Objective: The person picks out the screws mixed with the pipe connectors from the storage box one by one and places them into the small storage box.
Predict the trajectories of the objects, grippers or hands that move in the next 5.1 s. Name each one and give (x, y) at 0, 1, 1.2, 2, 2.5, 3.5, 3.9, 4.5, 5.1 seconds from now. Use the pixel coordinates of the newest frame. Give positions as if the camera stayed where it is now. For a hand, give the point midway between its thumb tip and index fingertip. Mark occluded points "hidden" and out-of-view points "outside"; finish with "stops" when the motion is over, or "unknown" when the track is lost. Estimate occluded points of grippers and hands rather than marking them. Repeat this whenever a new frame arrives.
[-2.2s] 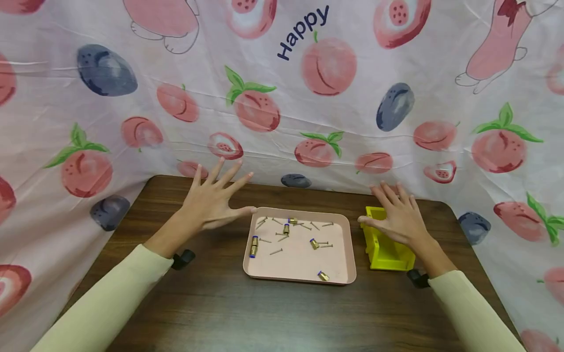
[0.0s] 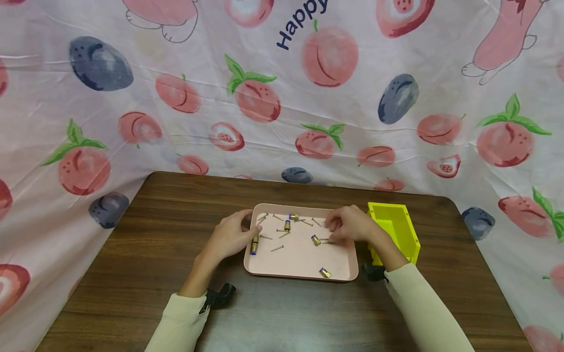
brass screw: (323, 240) (324, 239) (324, 238) (325, 237) (324, 235) (326, 229) (333, 225) (341, 221) (351, 219)
right hand: (317, 232) (319, 236) (318, 237) (319, 235) (318, 231) (321, 224) (327, 221) (336, 219) (346, 217)

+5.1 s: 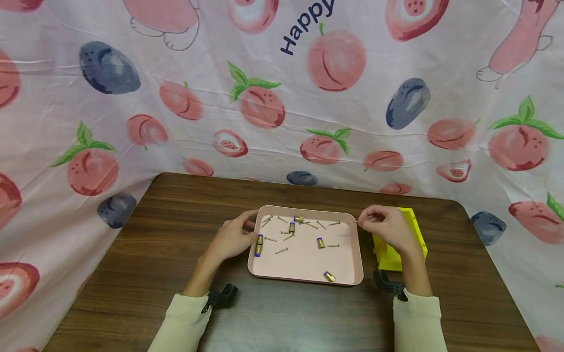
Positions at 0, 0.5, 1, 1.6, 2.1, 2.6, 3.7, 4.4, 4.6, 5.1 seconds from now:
brass screw: (354, 224) (362, 222) (373, 223) (386, 225) (391, 225) (393, 228) (395, 230) (392, 238) stops
right hand: (350, 222) (359, 221) (369, 221) (382, 222) (389, 222) (390, 225) (390, 225) (390, 224) (388, 222) (376, 220)

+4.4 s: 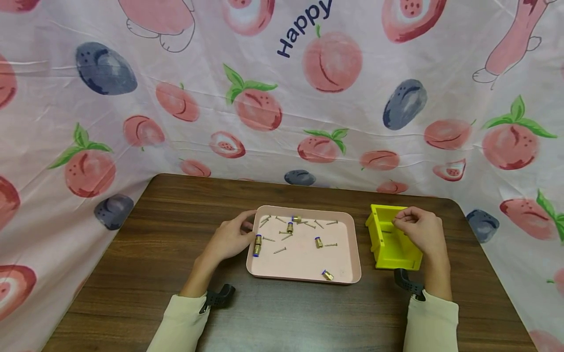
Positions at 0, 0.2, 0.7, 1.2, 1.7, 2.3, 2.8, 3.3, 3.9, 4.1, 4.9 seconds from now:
right hand: (385, 218) (383, 217) (372, 215) (358, 217) (347, 221) (332, 226) (324, 228) (324, 238) (326, 243) (325, 242) (319, 237)

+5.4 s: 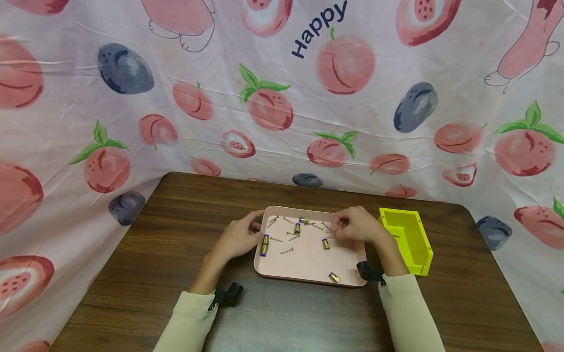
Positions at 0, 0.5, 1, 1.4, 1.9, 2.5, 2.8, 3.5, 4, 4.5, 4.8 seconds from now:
brass screw: (331, 239) (336, 238) (346, 231) (354, 227) (365, 225) (385, 225) (392, 226) stops
right hand: (325, 233) (332, 230) (341, 231) (348, 229) (361, 228) (379, 224) (386, 223) (389, 223) (389, 223) (383, 219) (377, 218)

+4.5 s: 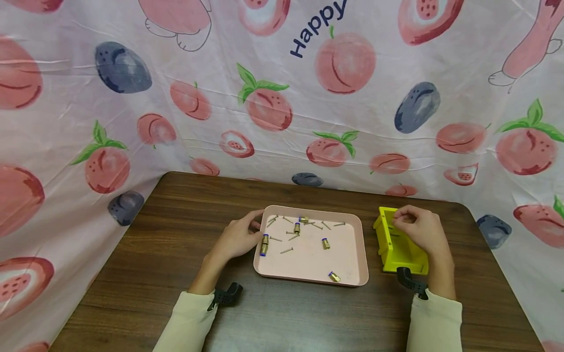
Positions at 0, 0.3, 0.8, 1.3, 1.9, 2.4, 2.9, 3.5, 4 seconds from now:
right hand: (383, 219) (377, 218) (365, 219) (354, 221) (345, 222) (334, 223) (318, 222) (294, 225) (289, 233)

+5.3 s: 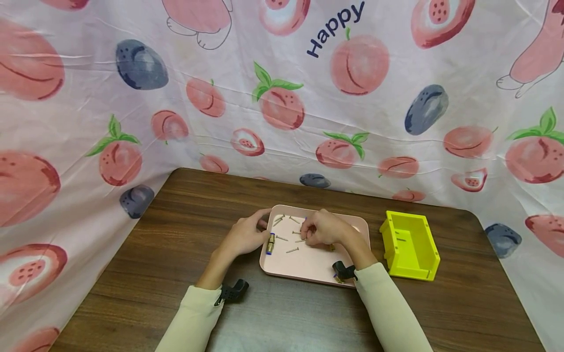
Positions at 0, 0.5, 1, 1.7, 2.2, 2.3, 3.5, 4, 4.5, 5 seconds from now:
brass screw: (300, 241) (301, 244) (303, 243) (314, 237) (323, 236) (325, 236) (351, 234) (365, 230) (378, 225) (397, 229)
right hand: (297, 240) (299, 241) (301, 238) (312, 237) (320, 236) (321, 237) (346, 232) (361, 230) (377, 228) (391, 228)

